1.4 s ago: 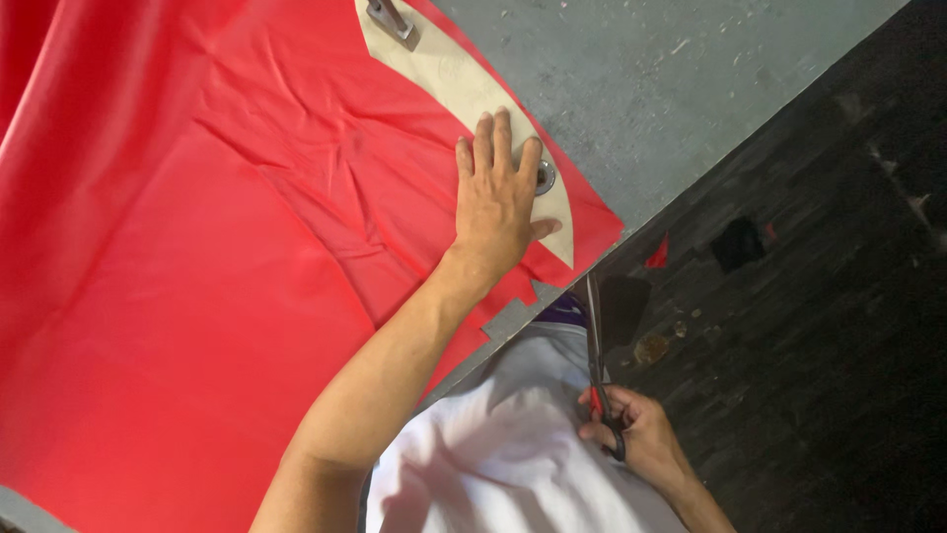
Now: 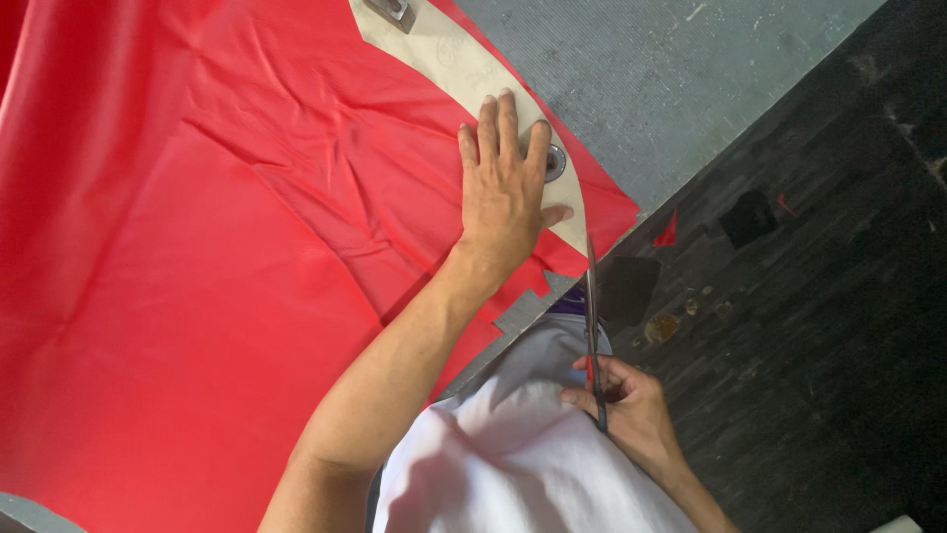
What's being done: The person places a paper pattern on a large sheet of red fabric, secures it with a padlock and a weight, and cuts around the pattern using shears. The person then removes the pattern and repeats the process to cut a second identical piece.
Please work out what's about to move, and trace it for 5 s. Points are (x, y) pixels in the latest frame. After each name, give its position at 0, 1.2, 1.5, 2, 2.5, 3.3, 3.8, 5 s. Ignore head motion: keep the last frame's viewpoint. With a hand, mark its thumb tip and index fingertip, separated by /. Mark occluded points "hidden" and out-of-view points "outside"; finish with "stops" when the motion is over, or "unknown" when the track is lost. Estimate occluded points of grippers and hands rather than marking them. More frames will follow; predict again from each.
black shears with red handle: (593, 338) (596, 319) (601, 300) (606, 290) (613, 268) (628, 242) (636, 225) (641, 179)
round metal weight: (552, 161) (547, 159) (546, 170) (544, 165) (546, 156) (530, 150) stops
left hand: (564, 215)/(538, 126) (562, 212)/(542, 128) (566, 211)/(541, 132) (568, 207)/(547, 128) (574, 203)/(549, 125) (580, 202)/(534, 91) (581, 196)/(535, 85) (560, 195)/(539, 81)
right hand: (564, 398)/(577, 371) (568, 376)/(580, 353) (574, 361)/(586, 337) (583, 354)/(591, 333) (593, 335)/(605, 310) (615, 309)/(626, 287) (624, 291)/(638, 268) (637, 252)/(649, 228)

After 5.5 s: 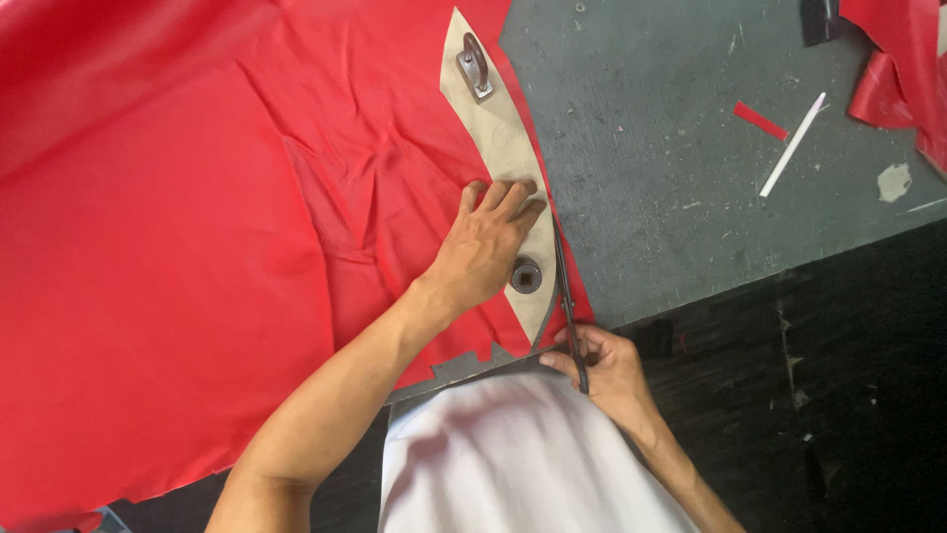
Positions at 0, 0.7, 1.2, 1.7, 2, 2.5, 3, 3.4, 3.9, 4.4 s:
black shears with red handle: (568, 305) (571, 297) (574, 290) (577, 279) (580, 268) (580, 249) (579, 238) (578, 227) (579, 222) (584, 217)
left hand: (516, 245)/(539, 202) (532, 246)/(541, 200) (533, 248)/(541, 194) (537, 247)/(539, 182) (537, 246)/(537, 177) (539, 246)/(538, 174) (538, 245)/(537, 172) (520, 164)/(476, 91) (525, 97)/(485, 13) (527, 94)/(489, 23)
right hand: (544, 361)/(555, 346) (544, 355)/(560, 338) (548, 347)/(565, 331) (552, 333)/(569, 317) (555, 324)/(573, 311) (557, 307)/(573, 294) (558, 290)/(574, 278) (560, 284)/(576, 273) (559, 281)/(576, 270) (561, 277)/(579, 265)

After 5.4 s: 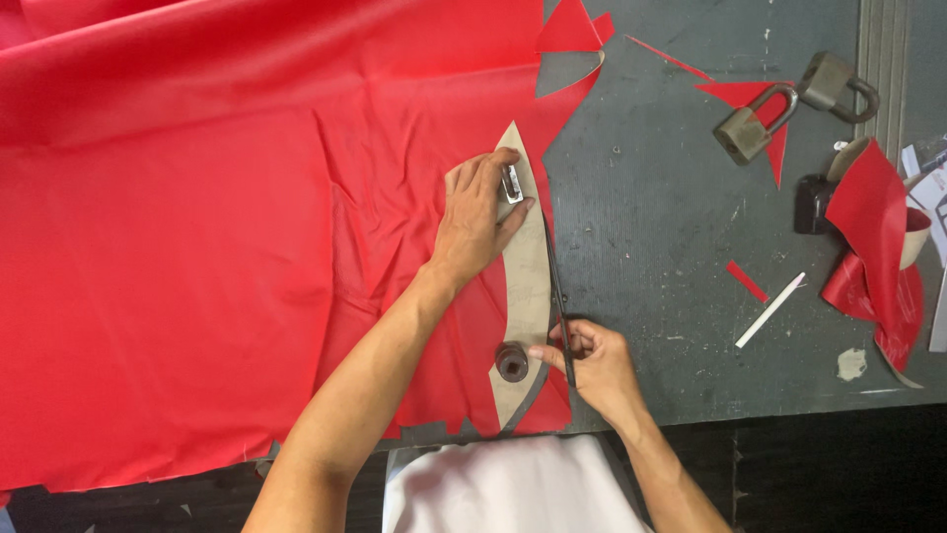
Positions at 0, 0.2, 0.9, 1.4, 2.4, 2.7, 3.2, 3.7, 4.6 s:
black shears with red handle: (561, 301) (560, 294) (555, 261) (556, 251) (557, 217) (553, 204) (547, 191) (585, 385) (550, 439)
rusty long-shackle padlock: (512, 182) (512, 182) (512, 182) (512, 182) (512, 182) (512, 182) (511, 174) (519, 171) (532, 163)
left hand: (527, 203)/(514, 160) (527, 204)/(513, 158) (524, 202)/(510, 155) (525, 199)/(510, 155) (529, 199)/(512, 151) (529, 198)/(514, 149) (526, 197)/(511, 148) (525, 197)/(515, 146) (517, 193)/(530, 144)
right hand: (534, 351)/(550, 344) (532, 345)/(550, 335) (532, 318)/(550, 310) (531, 306)/(550, 299) (534, 272)/(555, 264) (531, 262)/(551, 255) (527, 247)/(541, 241) (579, 444)/(585, 424) (544, 501)/(551, 477)

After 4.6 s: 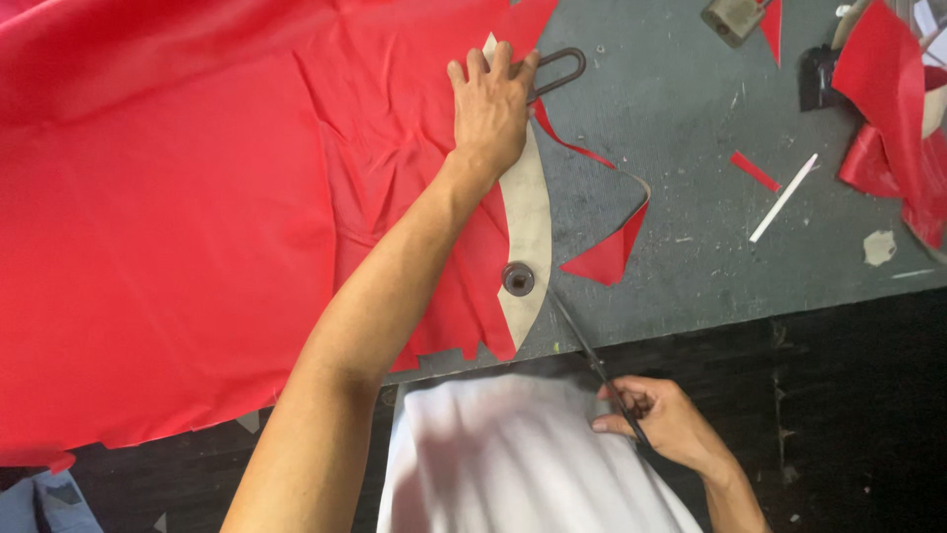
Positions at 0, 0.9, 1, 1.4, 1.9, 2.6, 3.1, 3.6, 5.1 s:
black shears with red handle: (596, 364) (569, 395) (566, 392) (564, 394) (563, 392) (554, 372) (550, 361) (547, 351) (496, 388)
round metal weight: (518, 278) (552, 243) hidden hidden hidden hidden hidden hidden (554, 243)
left hand: (528, 109)/(532, 49) (535, 289)/(570, 241) (536, 278)/(572, 243) (540, 264)/(572, 236) (544, 260)/(570, 233) (540, 262)/(571, 232) (539, 263)/(571, 232) (538, 265)/(571, 232) (578, 262)/(569, 227)
right hand: (596, 425)/(602, 403) (565, 459)/(566, 430) (561, 460)/(564, 430) (552, 456)/(561, 430) (551, 452)/(561, 433) (542, 435)/(552, 416) (538, 422)/(547, 403) (536, 407)/(545, 390) (479, 366)/(481, 380)

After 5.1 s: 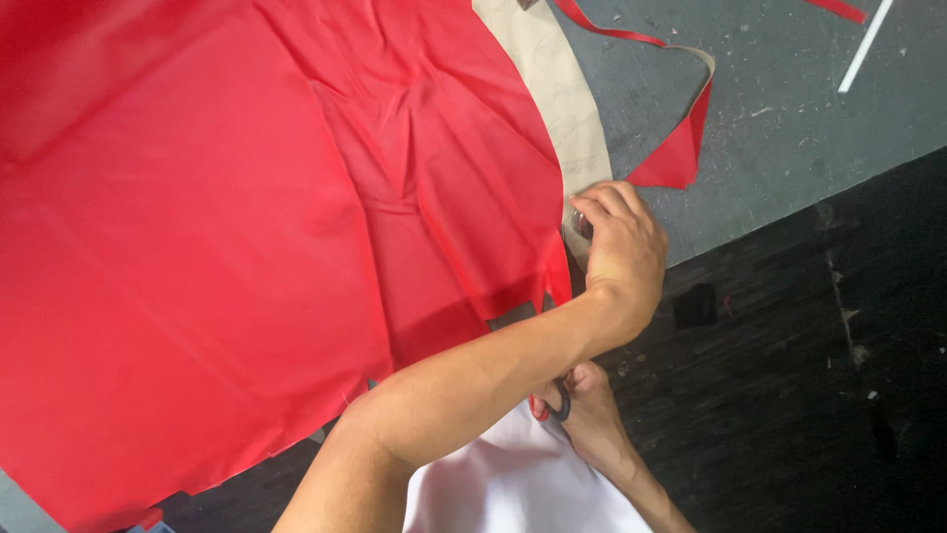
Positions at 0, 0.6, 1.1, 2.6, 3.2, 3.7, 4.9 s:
black shears with red handle: (553, 397) (553, 395) (570, 283) (578, 258) (592, 276) (605, 262) (619, 231)
round metal weight: (583, 224) (584, 227) (587, 227) (599, 205) (630, 220) stops
left hand: (616, 239)/(597, 202) (613, 250)/(598, 207) (613, 250)/(600, 208) (622, 233)/(612, 184) (565, 138)/(592, 138) (553, 140)/(593, 137) (548, 144)/(590, 135)
right hand: (530, 377)/(534, 389) (528, 373)/(534, 383) (543, 360)/(550, 363) (564, 340)/(571, 338) (576, 339)/(575, 321) (597, 326)/(596, 312) (622, 302)/(623, 292)

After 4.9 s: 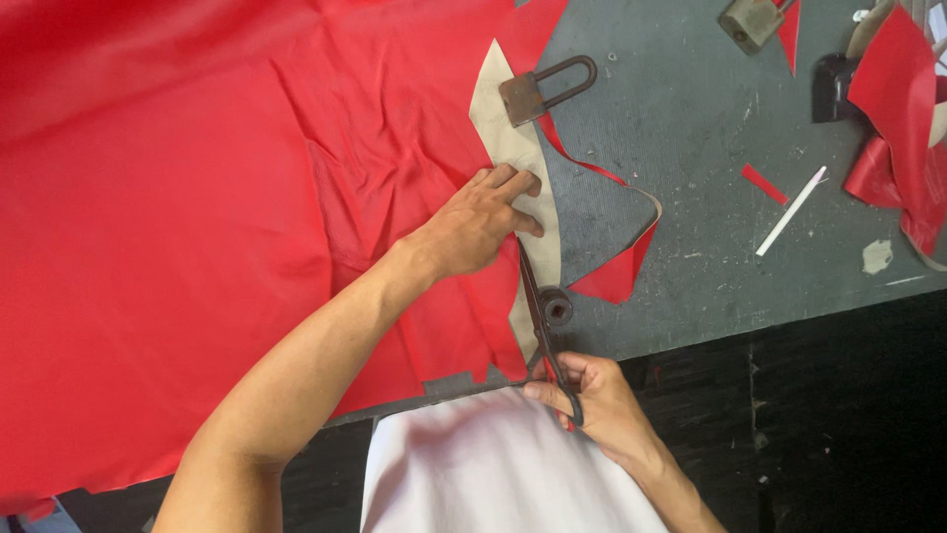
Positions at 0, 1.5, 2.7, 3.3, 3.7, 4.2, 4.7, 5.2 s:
black shears with red handle: (540, 326) (537, 314) (525, 286) (522, 275) (511, 257) (509, 248) (520, 250) (513, 275)
large red fabric sheet: (244, 207) (244, 207) (244, 207) (244, 207) (244, 207) (244, 207) (170, 256) (190, 246)
left hand: (499, 232)/(537, 237) (473, 213)/(518, 197) (443, 181)/(480, 163) (439, 178)/(483, 162) (428, 168)/(476, 128) (432, 169)/(467, 124) (485, 292)/(457, 240) (432, 242)/(431, 231)
right hand: (525, 392)/(531, 381) (527, 375)/(534, 372) (517, 342)/(523, 341) (515, 331)/(521, 324) (505, 316)/(512, 308) (506, 308)/(516, 300) (513, 309)/(527, 311) (487, 331)/(488, 330)

